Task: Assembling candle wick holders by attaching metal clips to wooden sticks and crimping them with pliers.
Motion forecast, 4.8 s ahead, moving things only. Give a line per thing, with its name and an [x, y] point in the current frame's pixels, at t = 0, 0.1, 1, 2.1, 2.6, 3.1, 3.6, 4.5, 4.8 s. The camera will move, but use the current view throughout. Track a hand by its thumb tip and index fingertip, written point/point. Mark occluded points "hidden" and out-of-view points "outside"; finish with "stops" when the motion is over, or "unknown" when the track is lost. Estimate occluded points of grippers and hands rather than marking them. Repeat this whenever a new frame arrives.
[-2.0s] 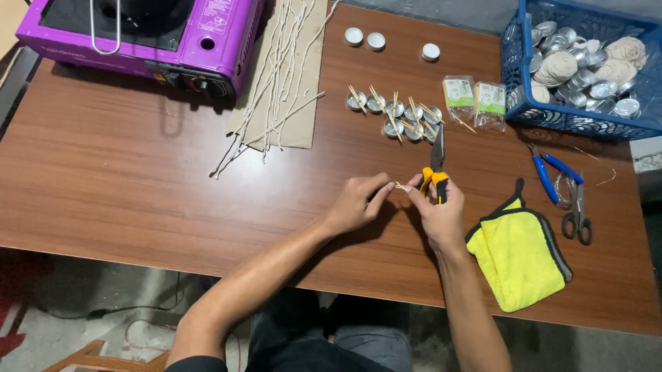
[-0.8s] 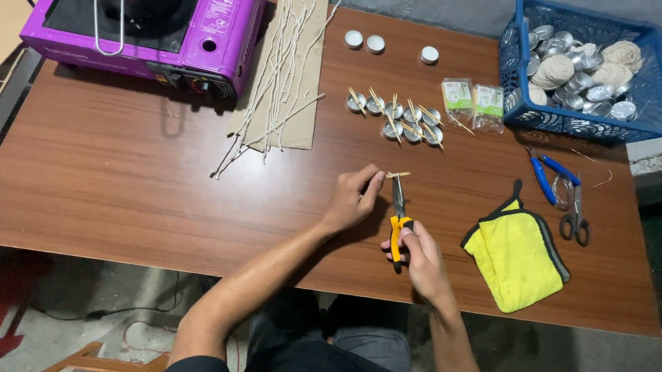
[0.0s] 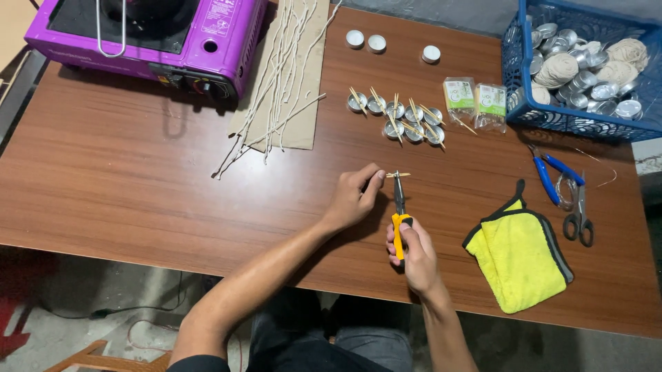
yellow-handled needle-nose pliers: [400, 217] [400, 217] [492, 164] [495, 171] stops
toothpick pair with wick: [397, 175] [397, 174] [383, 161] [390, 170] [388, 167] [386, 159] stops
aluminium tealight cup: hidden hidden hidden hidden hidden hidden hidden [465, 148] [417, 169]
left hand: [384, 173]/[381, 187] [383, 173]/[381, 187] [366, 157]/[367, 171] [377, 166]/[379, 179] [374, 163]/[374, 177] [367, 156]/[370, 173] [372, 157]/[363, 176] [365, 153]/[368, 170] [368, 153]/[369, 171]
right hand: [404, 226]/[389, 228] [403, 225]/[389, 229] [478, 176]/[491, 183] [400, 174]/[397, 169] [402, 172]/[398, 166] [608, 86]/[607, 88] [550, 95]/[576, 98] [467, 141]/[473, 134] [420, 166]/[423, 156]

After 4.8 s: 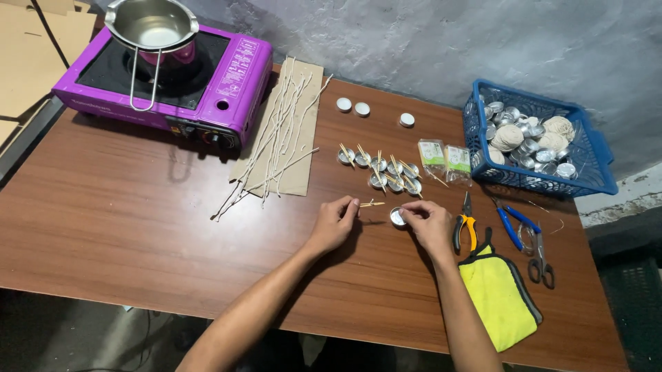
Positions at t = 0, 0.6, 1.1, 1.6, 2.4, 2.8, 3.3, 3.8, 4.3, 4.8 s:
toothpick pair with wick: [371, 204] [377, 217] [401, 212] [394, 214] [396, 217] [397, 217] [378, 204] [359, 181] [358, 179] [360, 175]
aluminium tealight cup: [399, 216] [393, 216] [393, 216] [393, 216] [395, 219] [396, 218] [378, 206] [359, 183] [358, 181] [360, 177]
left hand: [357, 200]/[358, 216] [367, 211]/[363, 226] [362, 206]/[361, 220] [364, 208]/[363, 220] [359, 200]/[364, 216] [336, 183]/[342, 199] [301, 169]/[310, 182] stops
right hand: [402, 213]/[404, 205] [388, 220]/[384, 214] [413, 217]/[410, 214] [405, 218]/[402, 215] [395, 230]/[403, 211] [395, 229]/[403, 212] [374, 214]/[389, 205] [352, 187]/[373, 186] [348, 205]/[361, 203] [348, 200]/[358, 190]

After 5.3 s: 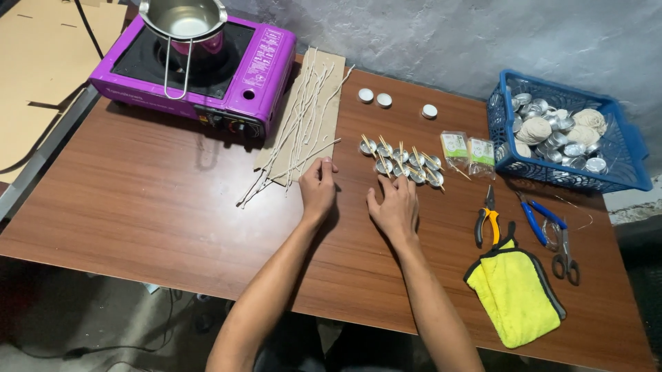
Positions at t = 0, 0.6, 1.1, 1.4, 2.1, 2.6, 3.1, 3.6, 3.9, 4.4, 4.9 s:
black-handled scissors: [565, 257] [565, 257] [565, 257] [565, 257] [565, 257] [567, 259] [568, 261] [594, 279] [568, 277] [411, 260] [399, 242]
long waxed wick string: [299, 164] [299, 164] [299, 164] [299, 164] [299, 164] [299, 164] [299, 164] [297, 161] [306, 160] [339, 203] [343, 209]
left hand: [328, 160]/[337, 173] [324, 159]/[332, 172] [330, 161]/[338, 175] [333, 163]/[340, 177] [343, 174]/[347, 189] [338, 172]/[343, 187] [335, 170]/[340, 185] [311, 160]/[305, 160] [309, 161]/[307, 159] [364, 211]/[358, 203] [370, 216]/[366, 210]
right hand: [371, 191]/[380, 180] [419, 219]/[425, 225] [468, 222]/[491, 224] [472, 215]/[493, 217] [472, 219]/[490, 220] [553, 234]/[551, 243] [565, 274]/[576, 282] [590, 305]/[588, 301] [551, 301]/[544, 285] [406, 274]/[401, 280] [396, 255]/[390, 264]

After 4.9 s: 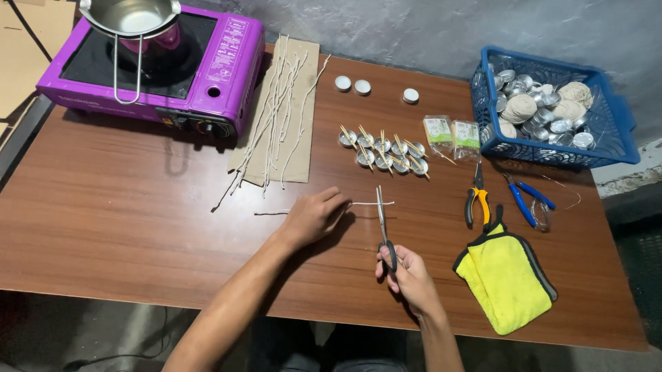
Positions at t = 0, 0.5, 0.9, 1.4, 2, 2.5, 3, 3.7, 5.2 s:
black-handled scissors: [385, 236] [385, 235] [385, 237] [385, 238] [386, 238] [429, 240] [580, 264] [569, 256] [570, 261]
long waxed wick string: [324, 207] [325, 209] [326, 209] [326, 210] [321, 210] [288, 188] [261, 171] [263, 165] [260, 165]
short wick piece: hidden hidden hidden hidden [375, 181] [375, 181] [375, 181] [375, 181] [386, 196]
left hand: [353, 211]/[349, 205] [354, 213]/[350, 207] [353, 213]/[351, 207] [352, 214]/[350, 212] [351, 214]/[348, 211] [310, 177]/[312, 171] [270, 154]/[273, 155] [287, 154]/[285, 154] [289, 151]/[280, 152]
right hand: [382, 249]/[377, 258] [382, 249]/[378, 259] [381, 250]/[380, 260] [380, 247]/[378, 263] [382, 246]/[381, 264] [420, 259]/[421, 260] [573, 270]/[584, 277] [576, 260]/[586, 266] [392, 196]/[387, 194]

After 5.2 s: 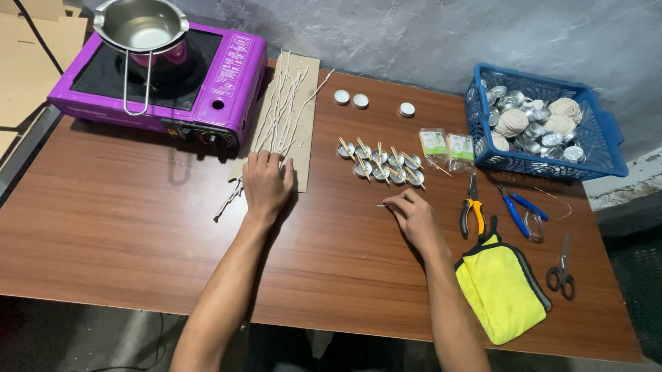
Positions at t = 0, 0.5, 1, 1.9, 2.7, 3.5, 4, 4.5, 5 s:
wooden toothpick: [442, 169] [442, 169] [442, 169] [442, 169] [442, 169] [437, 169] [426, 212] stops
left hand: [289, 161]/[281, 162] [289, 164]/[282, 167] [291, 167]/[286, 173] [292, 169]/[287, 174] stops
right hand: [389, 206]/[384, 203] [389, 207]/[389, 205] [393, 205]/[393, 202] [394, 205]/[393, 203] [393, 206]/[391, 201] [446, 177]/[447, 178] [450, 186]/[445, 182] [441, 168]/[438, 157] [438, 166]/[435, 161]

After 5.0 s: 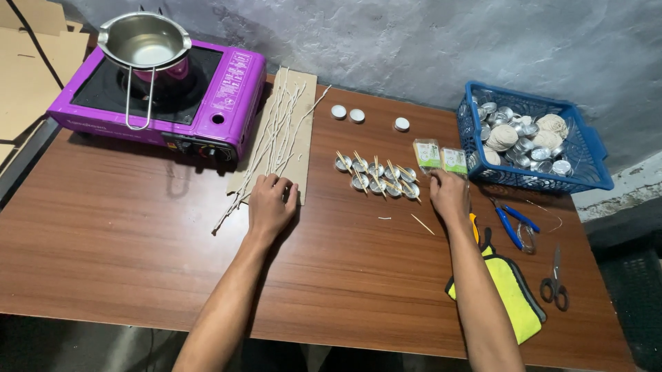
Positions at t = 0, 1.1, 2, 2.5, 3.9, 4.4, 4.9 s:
wooden toothpick: [423, 224] [423, 224] [421, 221] [420, 225] [366, 233] [366, 231] [367, 225]
wooden toothpick: hidden [440, 174] [423, 219] [420, 223] [367, 231] [367, 229] [368, 223]
left hand: [294, 186]/[289, 189] [295, 186]/[290, 189] [293, 184]/[289, 189] [297, 184]/[292, 187] [356, 233]/[357, 231] [356, 231]/[356, 231] [358, 226]/[361, 225]
right hand: [434, 179]/[431, 174] [446, 177]/[445, 182] [426, 228]/[427, 225] [427, 231]/[432, 234] [376, 232]/[373, 232] [376, 230]/[373, 227] [378, 225]/[374, 220]

